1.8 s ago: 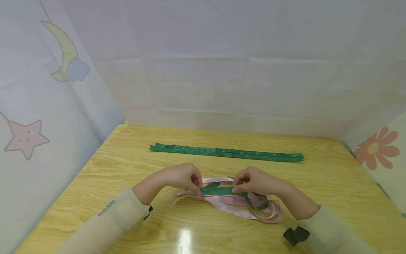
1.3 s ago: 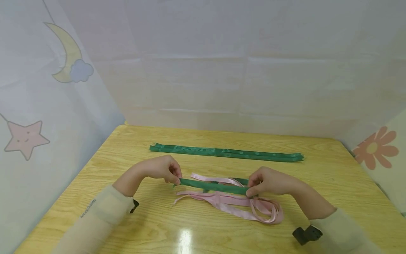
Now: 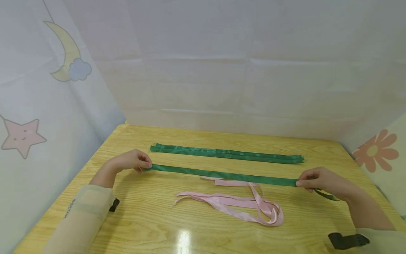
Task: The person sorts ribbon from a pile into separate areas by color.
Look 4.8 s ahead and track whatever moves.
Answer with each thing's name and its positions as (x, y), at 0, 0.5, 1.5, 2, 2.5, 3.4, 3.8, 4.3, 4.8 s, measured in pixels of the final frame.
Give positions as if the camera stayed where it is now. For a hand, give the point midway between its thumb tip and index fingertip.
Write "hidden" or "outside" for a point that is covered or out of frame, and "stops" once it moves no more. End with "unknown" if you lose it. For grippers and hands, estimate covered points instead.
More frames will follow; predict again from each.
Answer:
green satin ribbon: (232, 176) (231, 172) (231, 168) (231, 164) (229, 164) (229, 162) stops
left hand: (155, 168) (154, 162) (154, 161) (155, 158) (157, 156) (159, 154) stops
right hand: (306, 186) (314, 182) unknown

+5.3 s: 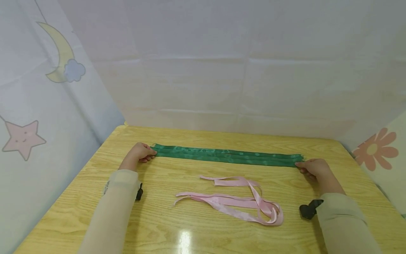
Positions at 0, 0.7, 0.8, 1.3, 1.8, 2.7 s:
left hand: (158, 154) (156, 150) (155, 149) (200, 164) (210, 182) (215, 167)
right hand: (302, 168) (313, 162) (323, 160) (278, 154) (254, 180) (245, 190)

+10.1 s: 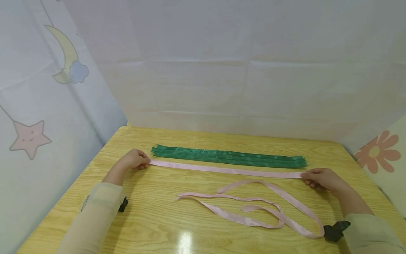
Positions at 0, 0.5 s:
left hand: (153, 163) (155, 151)
right hand: (306, 179) (317, 170)

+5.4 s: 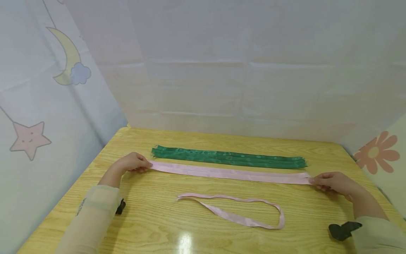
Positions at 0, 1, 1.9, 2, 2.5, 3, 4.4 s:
pink satin ribbon: (282, 221) (282, 221) (282, 221) (282, 221) (282, 221) (282, 221) (271, 196)
left hand: (154, 168) (152, 173) (152, 170) (152, 170) (151, 166) (173, 165) (169, 185)
right hand: (317, 184) (316, 184) (316, 186) (316, 186) (317, 181) (308, 175) (289, 199)

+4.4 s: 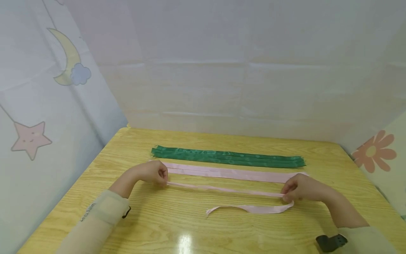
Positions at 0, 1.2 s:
pink satin ribbon: (270, 195) (238, 184)
left hand: (169, 184) (143, 176)
right hand: (288, 198) (319, 191)

